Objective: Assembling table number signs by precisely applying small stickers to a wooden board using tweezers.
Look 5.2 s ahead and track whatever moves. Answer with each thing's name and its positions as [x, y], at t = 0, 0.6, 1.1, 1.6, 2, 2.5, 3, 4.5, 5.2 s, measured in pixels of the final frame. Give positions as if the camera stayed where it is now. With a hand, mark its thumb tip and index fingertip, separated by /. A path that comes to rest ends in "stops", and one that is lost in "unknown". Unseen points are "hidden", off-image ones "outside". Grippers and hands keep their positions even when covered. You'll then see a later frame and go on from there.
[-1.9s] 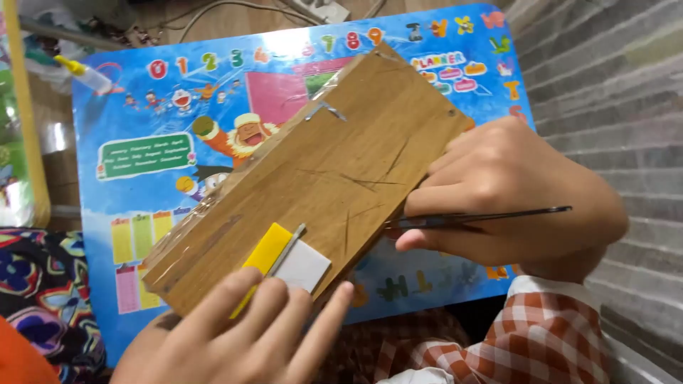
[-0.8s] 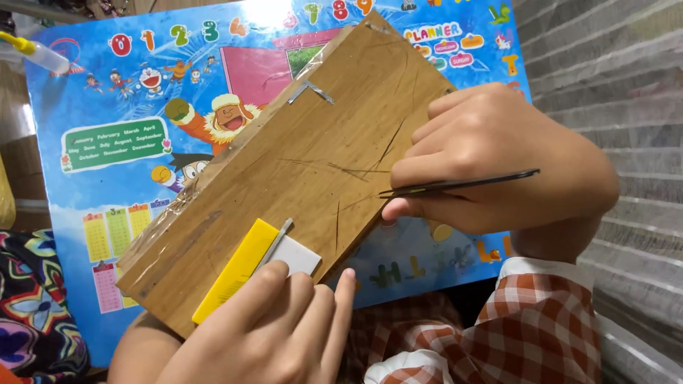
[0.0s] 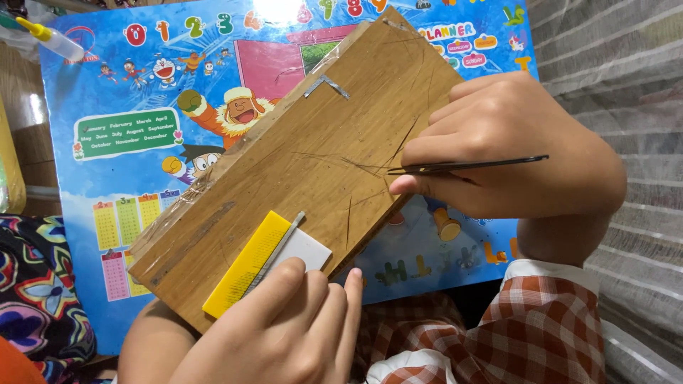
black tweezers: [467, 165] [458, 165] [460, 161] [481, 155] [452, 157] [436, 154] [461, 149] [485, 140] [479, 142]
left hand: [342, 299]/[352, 266] [349, 293]/[358, 259] [342, 292]/[359, 251] [358, 286]/[369, 249] [363, 278]/[370, 249] [365, 238]/[325, 275] [379, 240]/[339, 271] [360, 281]/[339, 287] [366, 286]/[344, 283]
right hand: [391, 184]/[429, 175] [392, 181]/[449, 180] [390, 176]/[445, 178] [398, 185]/[421, 172] [383, 180]/[436, 177] [388, 176]/[464, 167] [402, 169]/[447, 170] [402, 167]/[438, 164] [401, 169]/[433, 165]

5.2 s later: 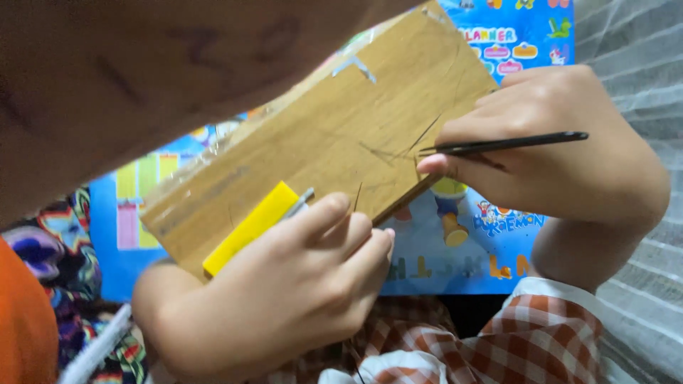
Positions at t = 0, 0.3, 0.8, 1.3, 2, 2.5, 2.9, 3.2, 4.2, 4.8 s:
black tweezers: [504, 143] [508, 146] [519, 137] [515, 131] [529, 123] [538, 121] [551, 134] [505, 157] [486, 179] [575, 183]
left hand: [369, 264]/[347, 260] [361, 261]/[347, 252] [377, 267]/[387, 233] [379, 268]/[373, 238] [370, 247]/[359, 235] [378, 254]/[367, 234] [385, 253]/[410, 219] [393, 238]/[433, 194] [398, 247]/[404, 151] [407, 233]/[390, 145]
right hand: [421, 160]/[453, 160] [430, 154]/[480, 165] [438, 145]/[486, 158] [438, 138]/[468, 154] [443, 136]/[469, 142] [447, 137]/[472, 139] [454, 135]/[493, 143] [435, 137]/[501, 163] [428, 155]/[476, 171] [470, 159]/[492, 165]

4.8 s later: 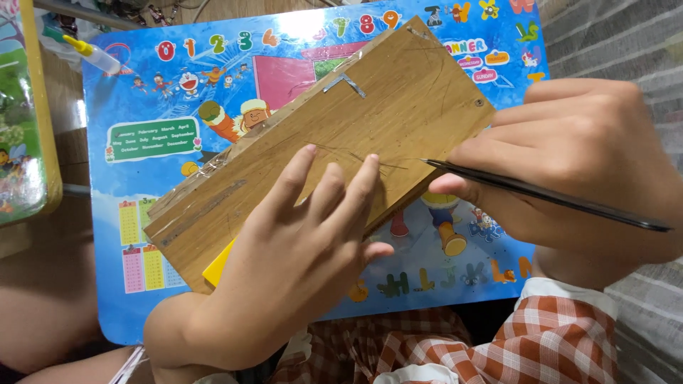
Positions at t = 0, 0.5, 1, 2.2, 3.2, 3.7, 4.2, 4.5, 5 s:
black tweezers: [542, 193] [546, 195] [532, 199] [508, 194] [508, 198] [524, 218] [511, 240] [494, 229] [495, 224]
left hand: [396, 253]/[367, 170] [395, 251]/[368, 167] [335, 222]/[367, 173] [367, 179]/[351, 194] [286, 372]/[294, 376] outside [238, 340]/[275, 366] [261, 341]/[336, 367] [416, 224]/[389, 208]
right hand: [440, 180]/[464, 181] [435, 176]/[457, 178] [431, 178]/[471, 189] [415, 180]/[467, 181] [417, 179]/[463, 184] [434, 201]/[457, 188] [421, 205]/[482, 211] [413, 198]/[485, 211] [411, 198]/[454, 205]

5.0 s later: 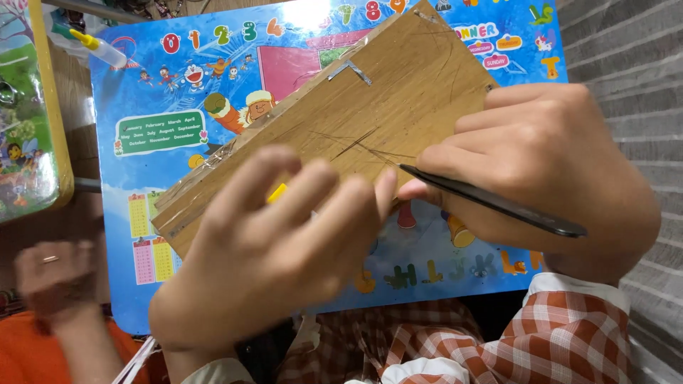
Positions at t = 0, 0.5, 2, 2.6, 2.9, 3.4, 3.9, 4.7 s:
black tweezers: [492, 201] [482, 206] [536, 174] [477, 181] [433, 148] [414, 127] [434, 126] [455, 121]
left hand: [408, 200]/[380, 185] [337, 135]/[323, 175] [344, 132]/[386, 121] [268, 173]/[251, 194] [282, 295]/[282, 263] [289, 288]/[284, 267] [325, 183]/[308, 213] [337, 174]/[298, 223]
right hand: [405, 175]/[450, 183] [386, 183]/[435, 180] [421, 158]/[470, 167] [369, 197]/[428, 202] [356, 190]/[404, 198] [353, 174]/[417, 198] [359, 169]/[418, 194] [372, 166]/[428, 188]

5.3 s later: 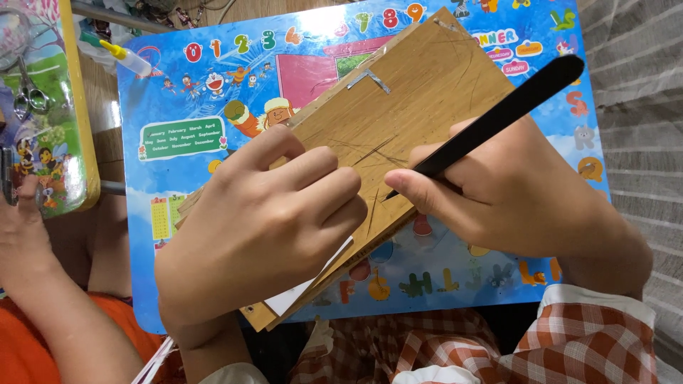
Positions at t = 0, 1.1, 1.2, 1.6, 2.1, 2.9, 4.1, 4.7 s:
black tweezers: [485, 127] [492, 134] [490, 136] [485, 137] [482, 139] [478, 139] [478, 134] [482, 122]

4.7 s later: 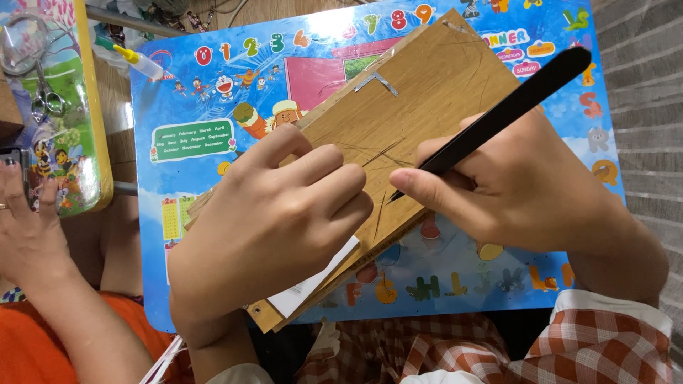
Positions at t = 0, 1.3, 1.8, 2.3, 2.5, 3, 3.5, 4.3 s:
black tweezers: [490, 125] [486, 133] [484, 133] [493, 134] [542, 121] [563, 131] [536, 128] [489, 133]
left hand: [354, 175]/[324, 223] [358, 175]/[327, 223] [359, 176]/[326, 227] [353, 173]/[325, 224] [349, 165]/[322, 215] [309, 131]/[303, 189] [306, 132]/[310, 189] [335, 137]/[330, 181]
right hand: [396, 173]/[458, 197] [396, 175]/[449, 201] [395, 173]/[467, 199] [403, 172]/[469, 199] [425, 169]/[495, 189] [445, 165]/[494, 198] [420, 172]/[489, 195] [395, 172]/[465, 193]

